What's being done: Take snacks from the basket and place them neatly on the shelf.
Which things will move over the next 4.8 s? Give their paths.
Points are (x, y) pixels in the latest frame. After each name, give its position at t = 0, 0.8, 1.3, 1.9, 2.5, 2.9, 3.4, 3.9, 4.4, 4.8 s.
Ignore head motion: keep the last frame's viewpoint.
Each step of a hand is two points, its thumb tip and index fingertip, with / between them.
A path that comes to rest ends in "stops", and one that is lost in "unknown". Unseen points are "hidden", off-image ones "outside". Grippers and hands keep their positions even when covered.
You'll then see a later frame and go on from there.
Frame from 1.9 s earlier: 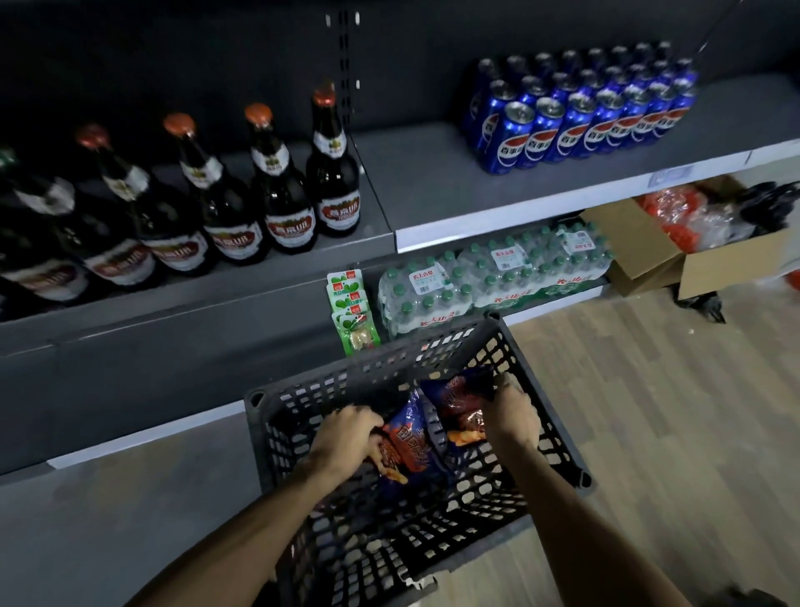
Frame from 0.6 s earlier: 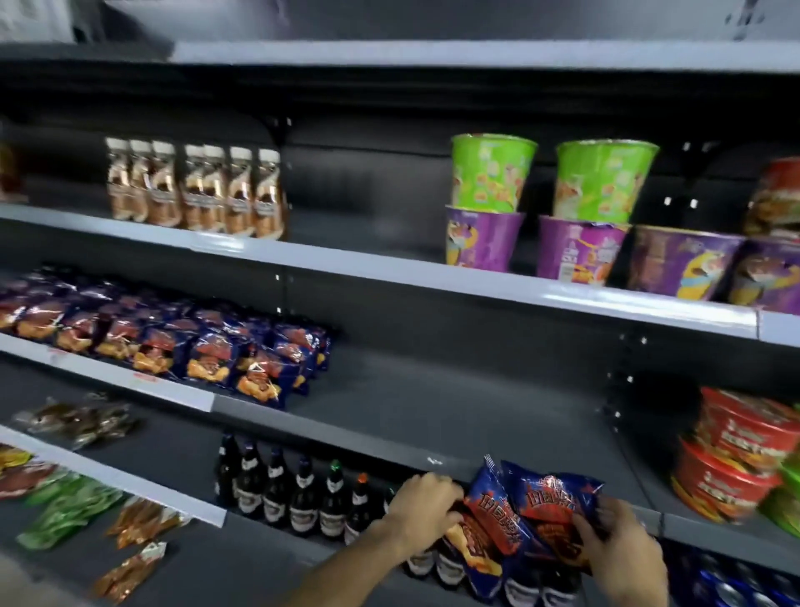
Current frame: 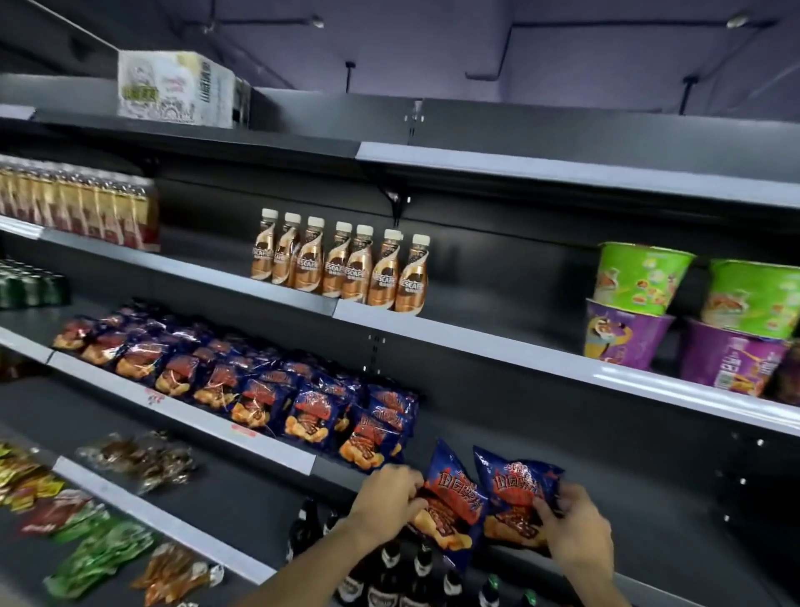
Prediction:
blue snack bag: (450, 503) (428, 424) (419, 414) (417, 412) (421, 413) (443, 409) (446, 407) (441, 411) (434, 412) (434, 409)
blue snack bag: (515, 501) (462, 409) (454, 407) (447, 413) (445, 412) (444, 400) stops
left hand: (427, 497)/(413, 494) (413, 434)/(406, 432) (406, 433)/(401, 427) (404, 433)/(402, 426) (407, 435)/(401, 431) (433, 428)/(425, 427) (433, 423)/(431, 418) (433, 446)/(432, 406) (435, 453)/(442, 428) (431, 465)/(439, 425)
right hand: (535, 498)/(555, 490) (475, 417)/(488, 415) (467, 412)/(477, 425) (456, 421)/(467, 429) (458, 416)/(467, 429) (501, 408)/(490, 428) (459, 416)/(463, 425) (449, 429)/(453, 429) (448, 434)/(450, 434) (442, 427)/(453, 416)

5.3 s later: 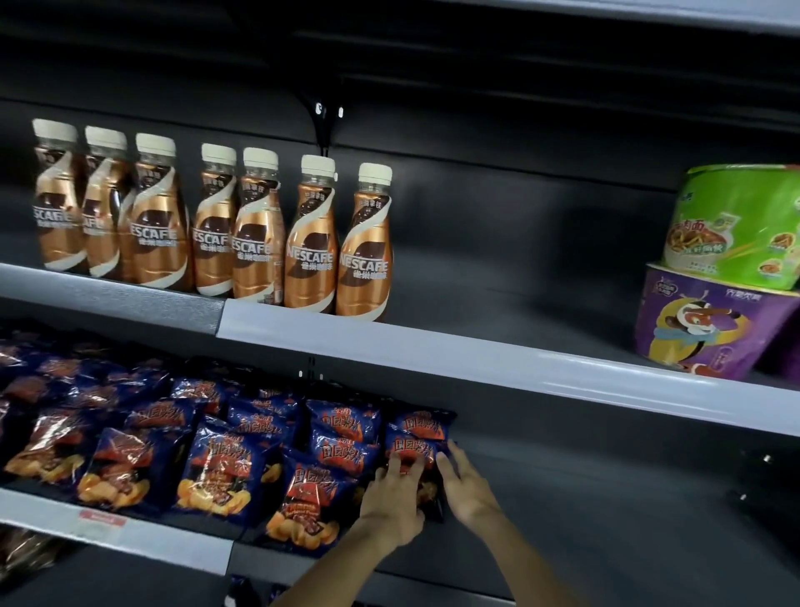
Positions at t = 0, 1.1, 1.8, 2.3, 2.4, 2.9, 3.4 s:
left hand: (418, 509)/(422, 451) outside outside outside outside outside outside
right hand: (440, 452)/(450, 435) outside/(19, 435) outside outside outside outside outside

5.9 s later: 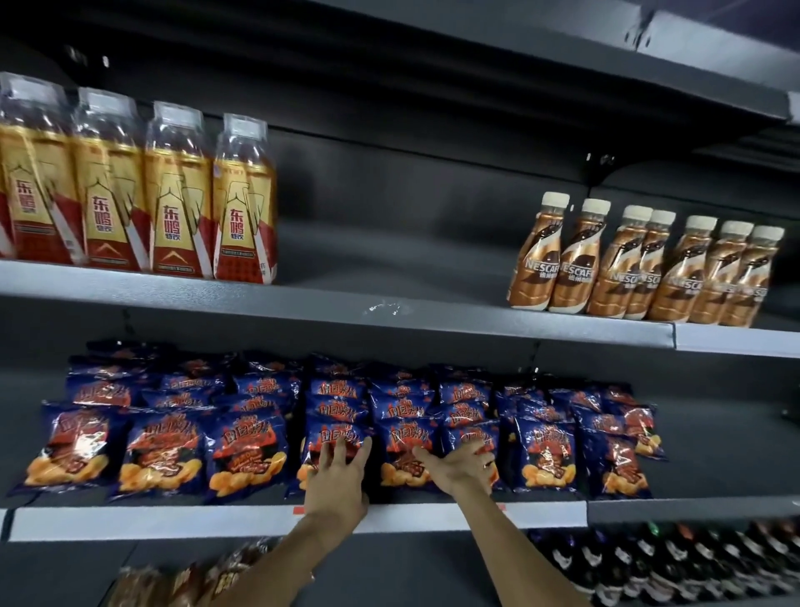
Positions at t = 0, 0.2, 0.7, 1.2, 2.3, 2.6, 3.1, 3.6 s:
left hand: (357, 489)/(366, 431) (363, 484)/(370, 428) (425, 471)/(426, 424) (531, 496)/(527, 448) (541, 488)/(523, 440) (533, 477)/(515, 434) (564, 463)/(547, 432) (645, 473)/(649, 443)
right hand: (408, 440)/(469, 447) (419, 452)/(478, 443) (488, 449)/(519, 446) (599, 484)/(626, 462) (557, 451)/(583, 428) (556, 455)/(590, 431) (609, 424)/(625, 412) (667, 438)/(662, 414)

